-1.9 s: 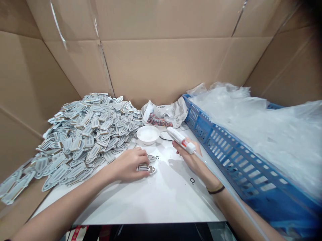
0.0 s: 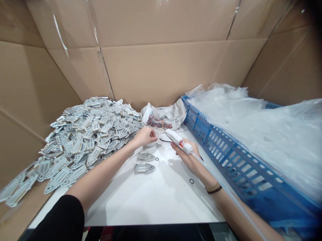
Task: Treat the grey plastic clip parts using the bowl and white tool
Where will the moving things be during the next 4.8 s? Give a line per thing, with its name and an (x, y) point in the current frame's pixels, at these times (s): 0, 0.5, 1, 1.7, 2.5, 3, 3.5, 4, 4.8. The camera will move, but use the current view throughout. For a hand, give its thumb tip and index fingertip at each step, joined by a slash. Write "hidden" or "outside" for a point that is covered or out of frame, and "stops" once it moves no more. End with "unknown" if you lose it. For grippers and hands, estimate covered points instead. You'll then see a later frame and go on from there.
white hot glue gun: (179, 141) (180, 141) (179, 141) (178, 143) (178, 142) (178, 143) (178, 143) (177, 143) (171, 153)
grey plastic clip: (146, 157) (146, 157) (146, 157) (146, 157) (146, 157) (146, 157) (146, 157) (147, 159) (138, 150)
left hand: (156, 139)/(154, 138) (152, 134)/(151, 136) (148, 132)/(149, 132) (145, 133)/(145, 134) (144, 151)/(143, 154) (145, 155)/(142, 159) (145, 156)/(147, 155) (145, 160)/(147, 158) (147, 148)/(145, 150)
right hand: (172, 143)/(176, 148) (172, 142)/(177, 148) (171, 143)/(176, 148) (171, 145)/(177, 150) (171, 145)/(177, 151) (171, 145)/(177, 152) (171, 145)/(177, 152) (170, 145)/(177, 152) (162, 157)/(173, 163)

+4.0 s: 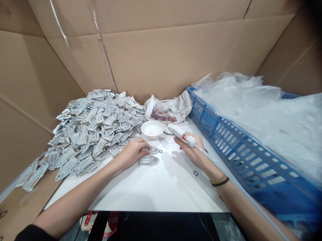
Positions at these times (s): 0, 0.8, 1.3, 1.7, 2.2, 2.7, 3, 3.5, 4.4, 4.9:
white hot glue gun: (182, 135) (175, 145) (173, 148) (173, 150) (173, 151) (173, 151) (178, 143) (178, 144) (173, 151) (175, 148)
grey plastic clip: (151, 151) (145, 140) (146, 141) (144, 143) (145, 143) (146, 143) (146, 141) (146, 147) stops
left hand: (149, 152)/(150, 150) (151, 140)/(149, 142) (153, 142)/(150, 142) (148, 139)/(147, 143) (150, 142)/(150, 147) (152, 143)/(150, 147) (152, 144)/(150, 145) (149, 142)/(145, 145) (151, 144)/(148, 147) (149, 144)/(146, 147)
right hand: (175, 137)/(181, 144) (166, 149)/(177, 155) (166, 150)/(176, 156) (165, 151)/(173, 158) (166, 153)/(174, 159) (167, 151)/(175, 159) (168, 147)/(172, 154) (167, 147)/(173, 154) (168, 153)/(178, 159) (168, 150)/(177, 157)

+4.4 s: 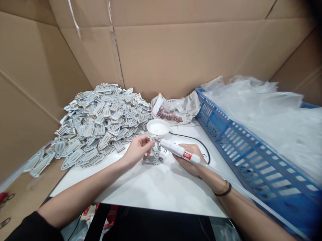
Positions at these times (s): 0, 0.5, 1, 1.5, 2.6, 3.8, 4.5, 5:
white hot glue gun: (180, 151) (182, 148) (186, 143) (187, 139) (190, 137) stops
grey plastic clip: (155, 147) (155, 145) (138, 122) hidden hidden hidden hidden hidden
grey plastic clip: (153, 160) (153, 160) (153, 160) (153, 160) (159, 153) stops
left hand: (158, 142)/(154, 144) (156, 142)/(153, 145) (138, 121)/(136, 120) (140, 103)/(140, 104) (161, 147)/(157, 146) (159, 134)/(159, 135) (155, 150)/(154, 153) (155, 152)/(155, 154)
right hand: (174, 153)/(184, 160) (175, 150)/(183, 158) (178, 144)/(184, 153) (181, 141)/(186, 150) (183, 138)/(190, 148) stops

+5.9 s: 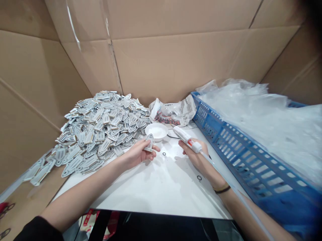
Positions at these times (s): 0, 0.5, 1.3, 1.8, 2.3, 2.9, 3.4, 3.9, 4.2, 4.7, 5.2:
white hot glue gun: (188, 139) (174, 152) (176, 153) (177, 153) (180, 150) (178, 152) (178, 152) (179, 152) (179, 152) (181, 145) (190, 138)
grey plastic clip: (149, 143) (150, 145) (152, 146) (152, 145) (153, 142) (150, 145) (152, 148) (153, 148) (152, 147) (136, 121) (122, 97)
left hand: (154, 141)/(153, 144) (155, 144)/(149, 146) (158, 149)/(153, 146) (158, 148)/(154, 144) (159, 145)/(154, 150) (153, 141)/(149, 142) (156, 145)/(151, 144) (156, 144)/(152, 144) (155, 143)/(151, 142) (135, 125)/(134, 126) (121, 96)/(120, 97)
right hand: (179, 141)/(185, 149) (169, 154)/(177, 161) (170, 156)/(180, 163) (170, 154)/(180, 162) (171, 151)/(181, 159) (170, 153)/(179, 161) (171, 154)/(181, 162) (171, 154)/(181, 161) (170, 153)/(179, 161) (174, 146)/(181, 157) (181, 139)/(185, 149)

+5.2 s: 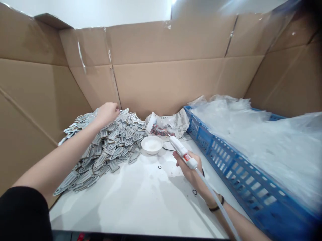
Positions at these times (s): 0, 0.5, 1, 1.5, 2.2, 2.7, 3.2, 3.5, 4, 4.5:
white hot glue gun: (183, 151) (192, 144) (195, 144) (199, 143) (196, 145) (195, 145) (189, 147) (186, 148) stops
grey plastic clip: hidden hidden hidden hidden (160, 185) (160, 185) (155, 177) stops
small clear plastic bag: hidden hidden (163, 127) (178, 141) (163, 151) (177, 140) hidden hidden hidden hidden
left hand: (119, 112)/(119, 113) (168, 121)/(166, 119) (167, 117)/(166, 120) (175, 129)/(175, 133) (153, 133)/(153, 136) (175, 140)/(174, 139) (155, 178)/(159, 172) (154, 173)/(151, 172) (154, 145)/(154, 146) (155, 159)/(158, 168)
right hand: (175, 152)/(179, 162) (184, 143)/(186, 155) (186, 142)/(187, 152) (191, 141)/(189, 149) (187, 142)/(187, 150) (187, 142)/(186, 149) (180, 146)/(181, 152) stops

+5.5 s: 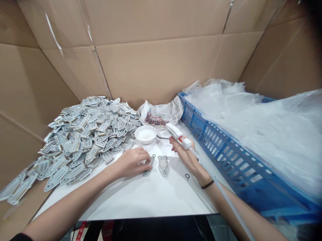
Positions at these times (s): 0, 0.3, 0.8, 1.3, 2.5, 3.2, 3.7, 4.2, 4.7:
white hot glue gun: (179, 136) (178, 136) (177, 136) (177, 135) (166, 148) (164, 154) (165, 154) (178, 140) (165, 153)
grey plastic clip: (148, 167) (146, 168) (142, 169) (140, 160) (136, 146) (139, 147) (139, 147) (144, 149) (139, 150)
left hand: (153, 168)/(151, 164) (151, 171)/(153, 158) (146, 175)/(149, 162) (148, 156)/(144, 153) (138, 142)/(138, 147) (144, 149)/(144, 150) (144, 149)/(142, 151) (145, 151)/(142, 150) (141, 144)/(141, 146)
right hand: (170, 136)/(173, 143) (169, 137)/(172, 143) (169, 137)/(172, 143) (169, 137)/(172, 141) (160, 152)/(167, 158) (156, 156)/(167, 164) (156, 157)/(167, 164) (167, 143)/(170, 151) (158, 156)/(164, 163)

